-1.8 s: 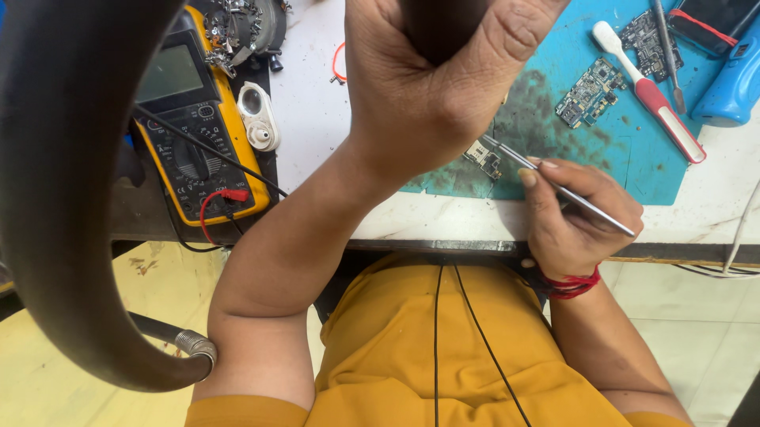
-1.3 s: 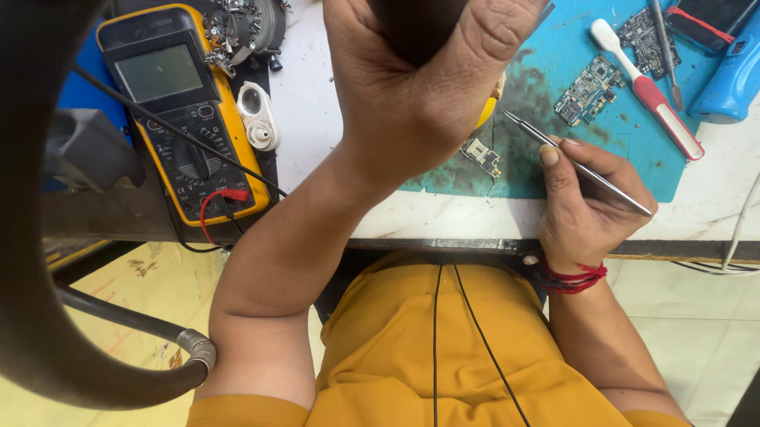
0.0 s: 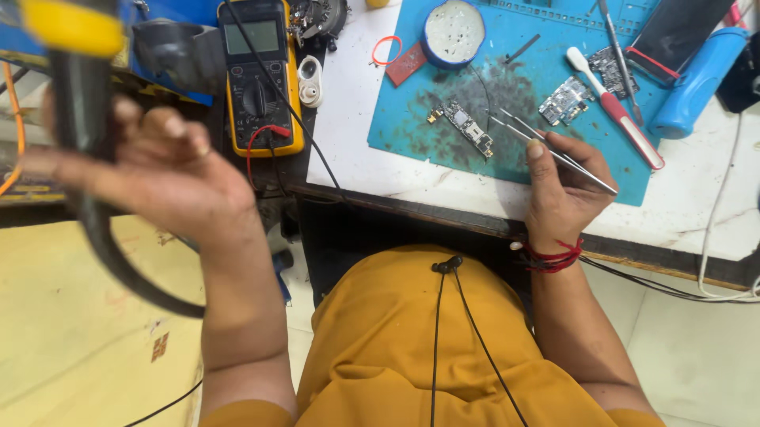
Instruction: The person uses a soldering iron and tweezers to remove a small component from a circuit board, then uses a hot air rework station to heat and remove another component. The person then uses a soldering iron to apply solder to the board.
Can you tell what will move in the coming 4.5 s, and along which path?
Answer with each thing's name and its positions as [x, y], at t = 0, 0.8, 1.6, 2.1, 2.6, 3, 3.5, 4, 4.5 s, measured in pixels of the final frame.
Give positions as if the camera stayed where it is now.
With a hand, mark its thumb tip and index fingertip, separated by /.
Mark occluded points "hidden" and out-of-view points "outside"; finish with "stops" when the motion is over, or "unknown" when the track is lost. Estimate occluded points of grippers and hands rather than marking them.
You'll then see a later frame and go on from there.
black and yellow hot air gun: [74, 33] [171, 43] stops
narrow circuit board with gold connector: [467, 127] [467, 127] [487, 127] [484, 135] [483, 136] [482, 135] [482, 136] [482, 136] hidden
left hand: [35, 184]/[89, 95] [392, 142]/[386, 139] [463, 121]/[463, 94] [473, 135]/[470, 105] stops
right hand: [536, 145]/[551, 138] [534, 145]/[546, 134] [531, 133]/[546, 130] [526, 136]/[540, 137] stops

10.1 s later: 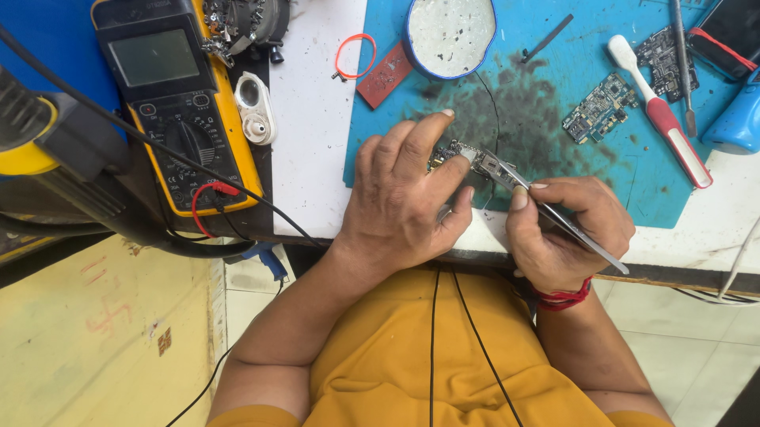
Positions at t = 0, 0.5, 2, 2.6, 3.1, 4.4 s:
metal tweezers: [557, 215] [559, 214] [579, 231] [596, 183] [568, 96] [573, 100]
narrow circuit board with gold connector: [478, 160] [479, 160] [456, 191] [452, 172] [454, 164] [451, 163]
right hand: [522, 187]/[543, 189] [526, 186]/[544, 192] [574, 237]/[583, 200] [584, 195]/[601, 163] [551, 94]/[566, 78] [560, 105]/[575, 95]

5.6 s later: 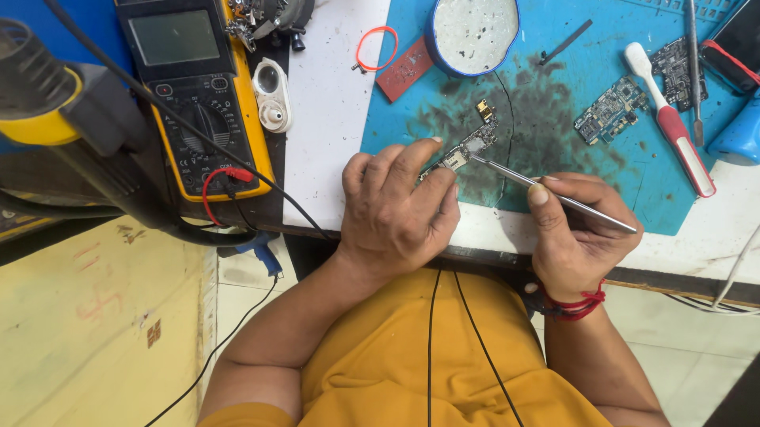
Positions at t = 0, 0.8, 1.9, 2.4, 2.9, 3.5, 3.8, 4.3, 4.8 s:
black and yellow hot air gun: [43, 128] [43, 128] [53, 101] [400, 206] [527, 293] [314, 321] [425, 219] [456, 108] [457, 109]
metal tweezers: [553, 195] [551, 192] [557, 246] [489, 337] [498, 312] [695, 173] [626, 158] [553, 122] [567, 239]
left hand: [450, 189]/[445, 176] [452, 189]/[447, 176] [165, 210]/[126, 201] [341, 310]/[293, 295] [441, 413]/[416, 353] outside/[199, 399] [355, 210]/[363, 222] outside/[469, 29] outside/[467, 44]
right hand: [539, 189]/[550, 188] [536, 189]/[549, 186] [539, 243]/[554, 234] [443, 334]/[448, 363] [442, 311]/[462, 336] [600, 178]/[654, 172] [530, 171]/[602, 140] [458, 186]/[519, 126] [572, 221]/[557, 201]

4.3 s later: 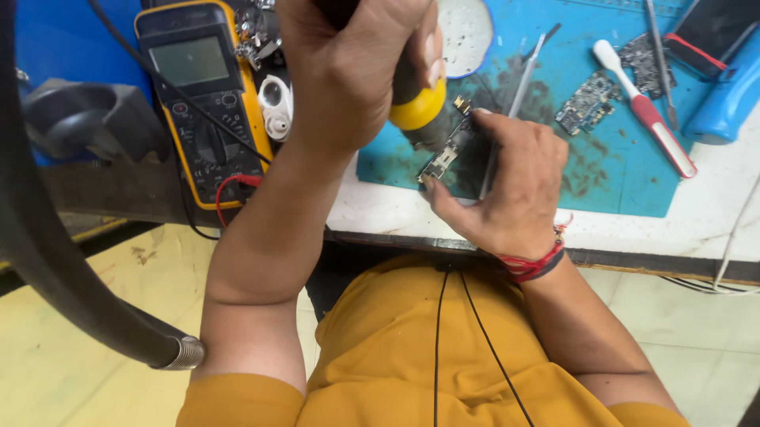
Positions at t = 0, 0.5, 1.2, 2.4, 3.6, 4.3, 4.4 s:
metal tweezers: [513, 113] [537, 219] [515, 195] [525, 196] stops
left hand: outside/[416, 37] outside/[416, 49] outside/[422, 53] outside/[434, 64] stops
right hand: [436, 179]/[483, 119] [539, 202]/[527, 185] [509, 192]/[513, 173] [506, 182]/[518, 185] stops

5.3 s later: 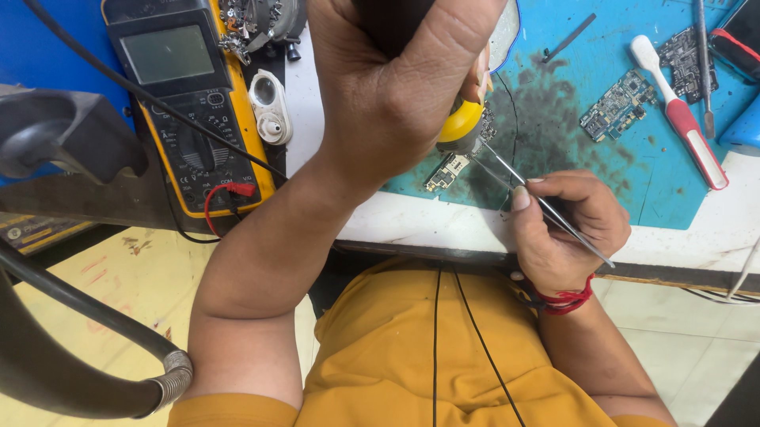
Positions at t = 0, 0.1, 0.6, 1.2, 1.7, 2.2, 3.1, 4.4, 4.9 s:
black and yellow hot air gun: [460, 121] [459, 121] [461, 120] [461, 122] [448, 135] outside [57, 181] stops
metal tweezers: [545, 206] [545, 206] [545, 206] [545, 206] [556, 199] [558, 211] [552, 224] [553, 220] [565, 217]
narrow circuit board with gold connector: [456, 163] [456, 163] [456, 163] [456, 163] [456, 163] [456, 163] [456, 163] [480, 154] [484, 161]
left hand: outside/[479, 65] outside/[481, 64] outside/[483, 60] outside/[489, 55] outside/[446, 68] outside/[20, 337] [174, 280]/[232, 245] [461, 172]/[452, 142] [459, 194]/[459, 159]
right hand: [525, 189]/[537, 192] [524, 188]/[536, 192] [524, 188]/[536, 191] [524, 189]/[536, 193] [543, 184]/[552, 185] [546, 201]/[555, 200] [537, 210]/[550, 203] [531, 202]/[552, 196] [548, 200]/[570, 192]

